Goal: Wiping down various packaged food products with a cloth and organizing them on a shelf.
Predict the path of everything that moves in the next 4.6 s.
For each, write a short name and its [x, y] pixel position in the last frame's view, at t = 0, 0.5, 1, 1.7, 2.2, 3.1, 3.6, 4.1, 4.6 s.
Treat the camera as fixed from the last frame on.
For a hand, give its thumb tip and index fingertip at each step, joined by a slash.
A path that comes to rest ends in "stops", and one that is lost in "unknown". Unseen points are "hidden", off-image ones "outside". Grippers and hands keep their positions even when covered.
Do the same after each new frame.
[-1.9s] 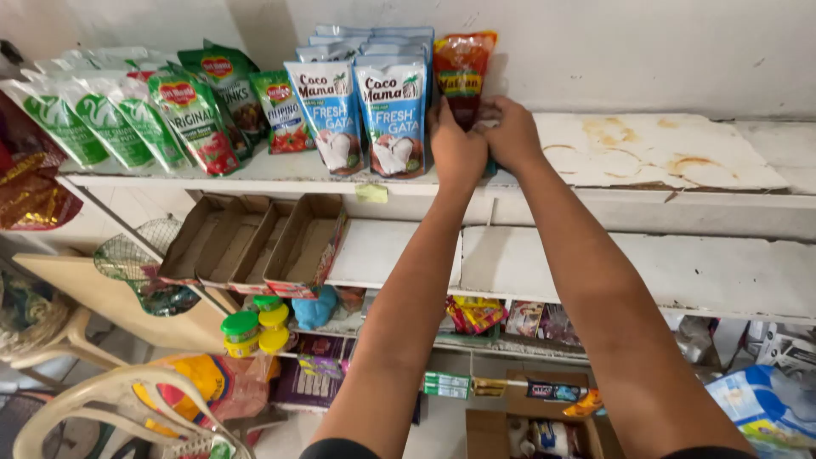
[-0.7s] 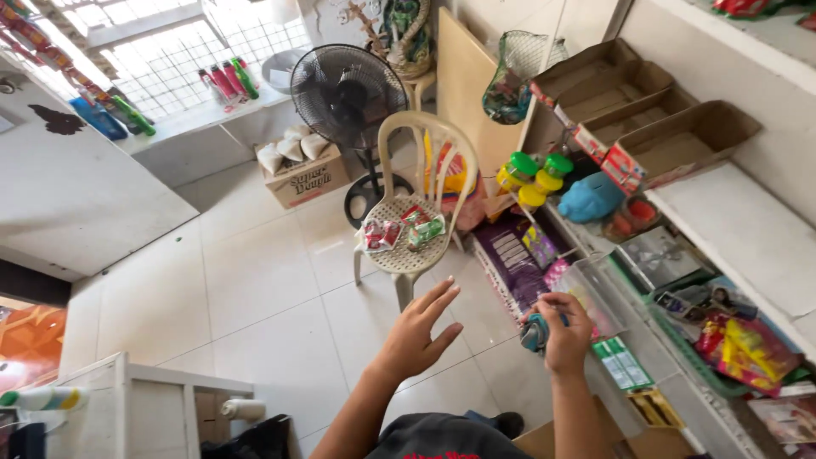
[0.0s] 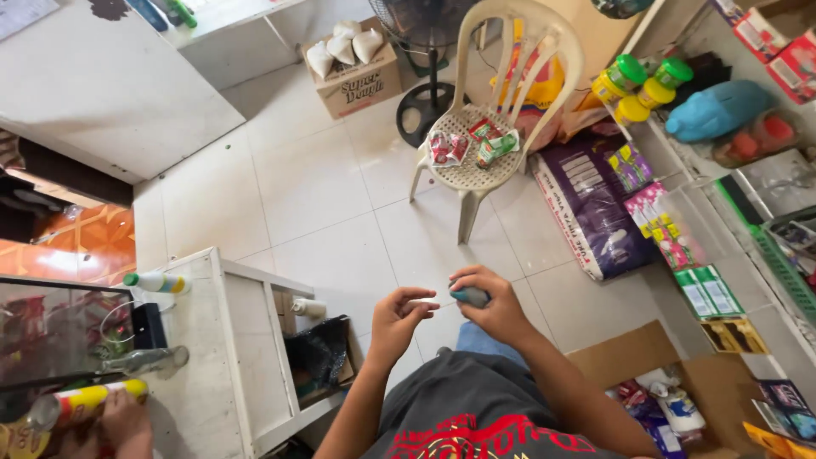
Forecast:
blue-grey wiping cloth: [469, 296] [471, 249] [493, 187] [441, 172] [450, 180] [458, 245] [388, 291] [367, 288] [367, 271]
red and white Silver Swan soy sauce pouch: [458, 147] [458, 147] [458, 147] [455, 143] [465, 156] [429, 278] [397, 313] [390, 306] [398, 306]
left hand: [427, 307]/[429, 292] [417, 263]/[419, 258] [434, 180]/[440, 173] [423, 163]/[428, 155] [410, 171]/[413, 170] [475, 259]/[481, 283] [431, 291]/[450, 323] [408, 288]/[423, 324] [417, 280]/[444, 313]
right hand: [456, 307]/[453, 293] [463, 236]/[462, 246] [488, 174]/[484, 172] [443, 160]/[448, 157] [452, 171]/[465, 165] [430, 260]/[470, 239] [371, 285]/[408, 292] [353, 272]/[369, 290] [358, 275]/[371, 265]

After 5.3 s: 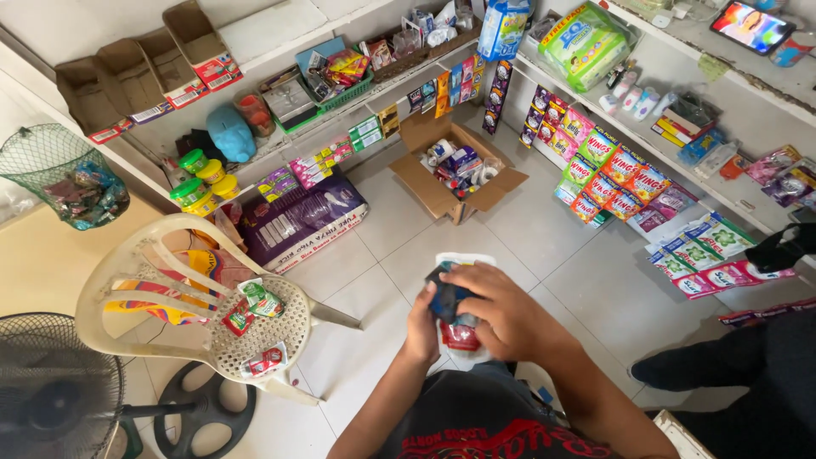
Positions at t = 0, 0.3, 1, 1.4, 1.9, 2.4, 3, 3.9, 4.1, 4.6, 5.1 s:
blue-grey wiping cloth: [447, 295] [446, 304] [459, 296] [454, 288] [451, 287] [453, 282] [456, 294] [449, 300] [462, 290] [445, 317] [446, 329]
red and white Silver Swan soy sauce pouch: [464, 310] [462, 303] [442, 298] [458, 311] [461, 308] [460, 304] [460, 302] [464, 307] [451, 305] [443, 295] [447, 295]
left hand: [428, 286]/[448, 277] [427, 281]/[445, 261] [408, 274]/[425, 255] [415, 276]/[438, 256] [421, 283]/[451, 263] [423, 283]/[452, 264] [426, 278]/[449, 262] [427, 282]/[457, 273] [418, 280]/[448, 266] [412, 279]/[440, 268] [425, 287]/[441, 262]
right hand: [477, 312]/[461, 315] [454, 322]/[448, 319] [457, 315]/[456, 309] [456, 305]/[454, 301] [456, 311]/[452, 294] [467, 307]/[460, 295] [460, 312]/[461, 308] [460, 317]/[455, 307] [467, 313]/[466, 301] [443, 351]/[440, 317] [457, 338]/[452, 337]

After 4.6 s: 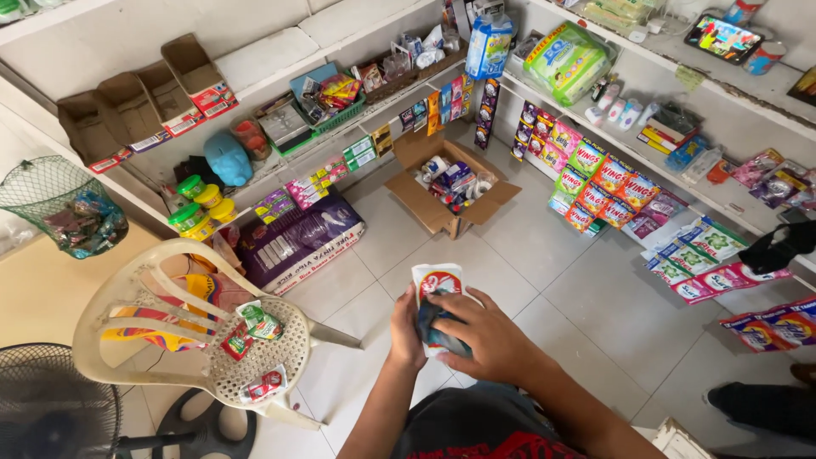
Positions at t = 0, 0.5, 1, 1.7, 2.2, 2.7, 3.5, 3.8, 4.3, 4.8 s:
blue-grey wiping cloth: [440, 326] [442, 339] [457, 300] [452, 328] [455, 350] [449, 345] [447, 308] [440, 310] [437, 304] [435, 314]
red and white Silver Swan soy sauce pouch: [439, 306] [442, 306] [451, 314] [447, 307] [448, 311] [470, 307] [445, 299] [465, 310] stops
left hand: [407, 291]/[435, 280] [420, 299]/[435, 274] [432, 310]/[447, 277] [412, 301]/[441, 274] [411, 302]/[440, 277] [437, 302]/[466, 278] [410, 293]/[430, 265] [413, 298]/[448, 287] [408, 301]/[442, 284] [405, 301]/[440, 285]
right hand: [440, 360]/[435, 327] [453, 348]/[448, 347] [457, 315]/[460, 288] [447, 353]/[445, 330] [447, 364]/[458, 353] [442, 350]/[454, 352] [452, 330]/[444, 309] [437, 334]/[433, 309] [446, 327]/[432, 307] [455, 322]/[437, 314]

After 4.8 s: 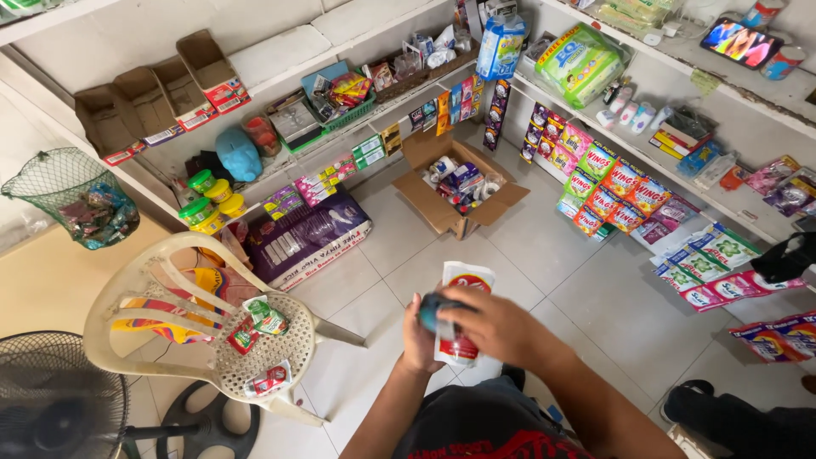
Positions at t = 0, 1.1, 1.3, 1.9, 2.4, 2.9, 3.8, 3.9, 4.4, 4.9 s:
blue-grey wiping cloth: [439, 314] [435, 344] [453, 300] [451, 317] [481, 281] [476, 334] [458, 315] [466, 291] [442, 342] [447, 312]
red and white Silver Swan soy sauce pouch: [463, 312] [440, 297] [446, 306] [421, 290] [470, 322] [444, 300] [446, 300] [460, 312] [436, 291] [434, 287]
left hand: [408, 300]/[444, 285] [398, 289]/[431, 263] [411, 296]/[432, 271] [425, 293]/[413, 266] [457, 321]/[474, 289] [431, 297]/[437, 280] [416, 298]/[458, 289] [429, 305]/[473, 289] [409, 287]/[460, 265] [403, 275]/[462, 267]
right hand: [459, 322]/[441, 313] [449, 338]/[432, 349] [474, 303]/[452, 305] [463, 333]/[452, 327] [493, 298]/[481, 282] [462, 332]/[457, 302] [469, 331]/[454, 314] [478, 308]/[464, 290] [456, 356]/[434, 341] [463, 329]/[442, 319]

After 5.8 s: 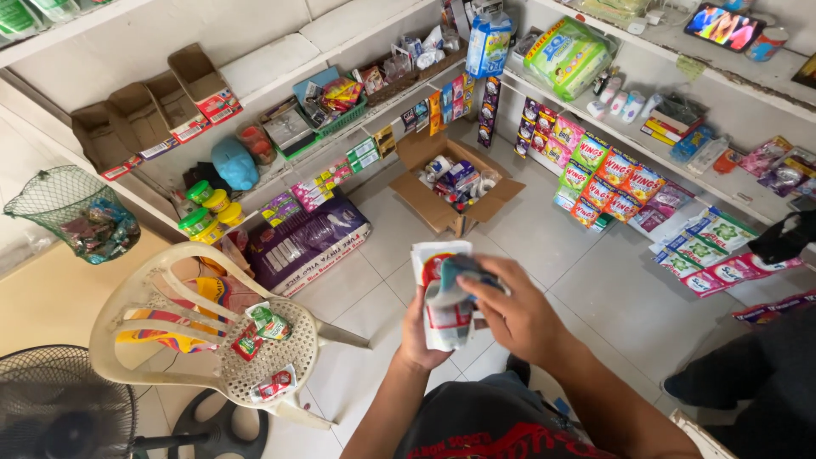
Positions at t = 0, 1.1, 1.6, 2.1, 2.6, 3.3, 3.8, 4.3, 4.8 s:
blue-grey wiping cloth: [455, 280] [456, 294] [458, 325] [458, 326] [445, 337] [454, 341] [469, 345] stops
red and white Silver Swan soy sauce pouch: [444, 293] [452, 297] [452, 293] [456, 294] [425, 281] [413, 287] [423, 291] stops
left hand: [418, 289]/[454, 271] [419, 282]/[468, 279] [417, 282]/[475, 272] [410, 266]/[487, 279] [400, 274]/[445, 251] [402, 292]/[425, 261] [415, 301]/[447, 270] [419, 304]/[455, 270] [415, 305]/[456, 270]
right hand: [480, 301]/[457, 280] [477, 311]/[458, 299] [468, 343]/[469, 343] [470, 329]/[460, 330] [453, 359]/[443, 346] [455, 351]/[457, 341] [451, 352]/[471, 314] [457, 352]/[462, 325] [465, 347]/[464, 328]

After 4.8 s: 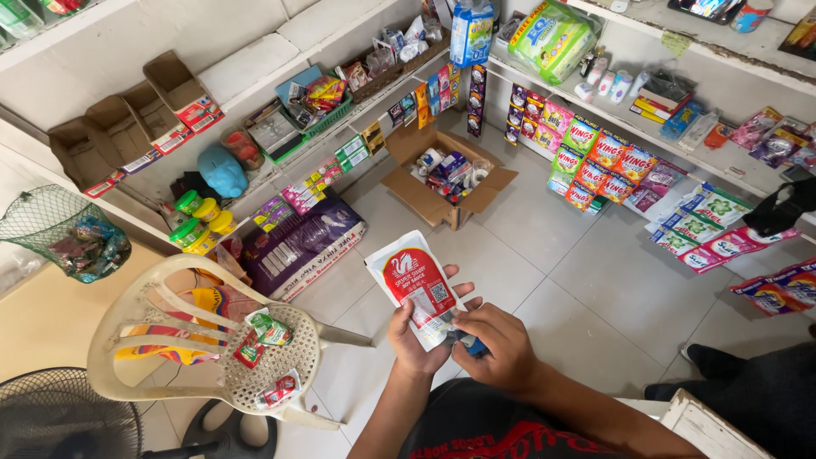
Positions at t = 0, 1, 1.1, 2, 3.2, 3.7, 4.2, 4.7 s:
blue-grey wiping cloth: [468, 338] [468, 336] [468, 336] [494, 321] [444, 349] [457, 344] [461, 341] [470, 327]
red and white Silver Swan soy sauce pouch: [414, 289] [414, 288] [413, 288] [453, 302] [450, 298] [442, 298] [457, 305] [469, 298]
left hand: [407, 303]/[447, 265] [404, 303]/[436, 263] [405, 302]/[434, 262] [429, 304]/[466, 293] [415, 296]/[472, 277] [409, 293]/[463, 275] [421, 299]/[462, 293] [435, 292]/[474, 291]
right hand: [459, 341]/[457, 322] [455, 338]/[455, 322] [458, 336]/[456, 322] [485, 316]/[488, 301] [450, 366]/[440, 362] [458, 354]/[454, 358] [468, 346]/[457, 348] [473, 329]/[468, 334]

